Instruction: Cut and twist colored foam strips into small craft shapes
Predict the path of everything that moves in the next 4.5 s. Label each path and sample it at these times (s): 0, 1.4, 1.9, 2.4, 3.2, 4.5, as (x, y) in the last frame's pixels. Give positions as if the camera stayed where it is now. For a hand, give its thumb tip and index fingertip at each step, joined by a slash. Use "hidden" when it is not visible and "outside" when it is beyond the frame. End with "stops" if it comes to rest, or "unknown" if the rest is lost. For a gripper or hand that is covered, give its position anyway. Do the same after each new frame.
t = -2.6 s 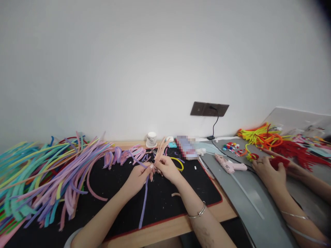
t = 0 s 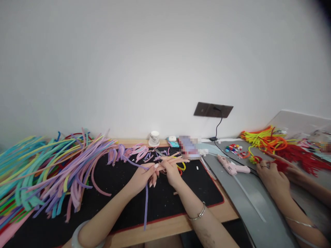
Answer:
left hand: (159, 164)/(157, 175) (156, 162)/(154, 173) (156, 161)/(153, 173) (154, 160)/(153, 172) (153, 161)/(151, 173) (152, 161)/(151, 166)

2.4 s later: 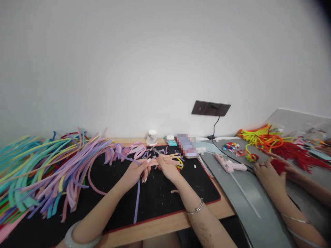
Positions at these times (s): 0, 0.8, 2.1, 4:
right hand: (157, 156)/(161, 168) (158, 154)/(158, 162) (160, 151)/(159, 160) (156, 158)/(151, 165)

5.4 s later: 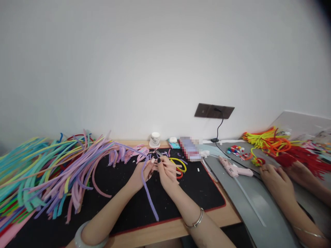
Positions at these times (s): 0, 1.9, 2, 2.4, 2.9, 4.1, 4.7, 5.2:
pink and purple strip bundle: (156, 166) (154, 166) (153, 166) (152, 165) (154, 164) (153, 174) (152, 171) (151, 170)
right hand: (160, 161)/(156, 165) (159, 161)/(154, 168) (158, 161)/(154, 169) (159, 162)/(159, 172) (161, 161)/(158, 170) (156, 167)/(158, 176) (148, 173)/(154, 179) (149, 177)/(155, 184)

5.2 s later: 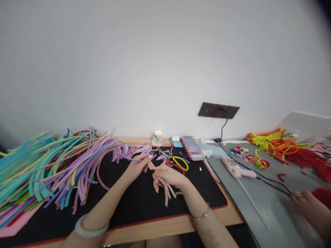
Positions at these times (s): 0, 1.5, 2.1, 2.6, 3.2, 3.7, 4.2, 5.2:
pink and purple strip bundle: (153, 167) (148, 174) (152, 170) (156, 176) (156, 179) (156, 179) (156, 176) (151, 170)
left hand: (152, 156)/(149, 165) (152, 157)/(147, 170) (153, 155)/(156, 162) (162, 171)/(159, 178) (163, 175)/(159, 187) (163, 175)/(158, 188) (164, 172)/(160, 181) (159, 161)/(158, 167)
right hand: (152, 173)/(157, 180) (145, 172)/(145, 185) (153, 165)/(155, 176) (156, 163)/(158, 173) (157, 169)/(162, 174) (157, 166)/(161, 174) (159, 168)/(163, 173) (168, 152)/(170, 152)

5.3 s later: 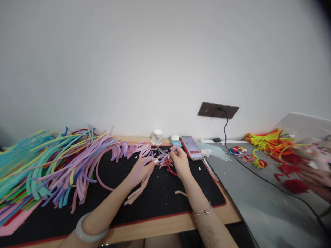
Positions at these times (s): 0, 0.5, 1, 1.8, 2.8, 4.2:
pink and purple strip bundle: (152, 169) (155, 164) (149, 160) (157, 174) (157, 176) (161, 171)
left hand: (157, 161)/(157, 166) (152, 156)/(151, 160) (144, 151)/(143, 156) (158, 165)/(159, 170) (156, 164)/(159, 169) (149, 155)/(151, 157)
right hand: (169, 150)/(171, 151) (171, 150)/(173, 152) (161, 167)/(163, 170) (159, 171)/(166, 178) (156, 173)/(161, 181) (158, 174)/(162, 177)

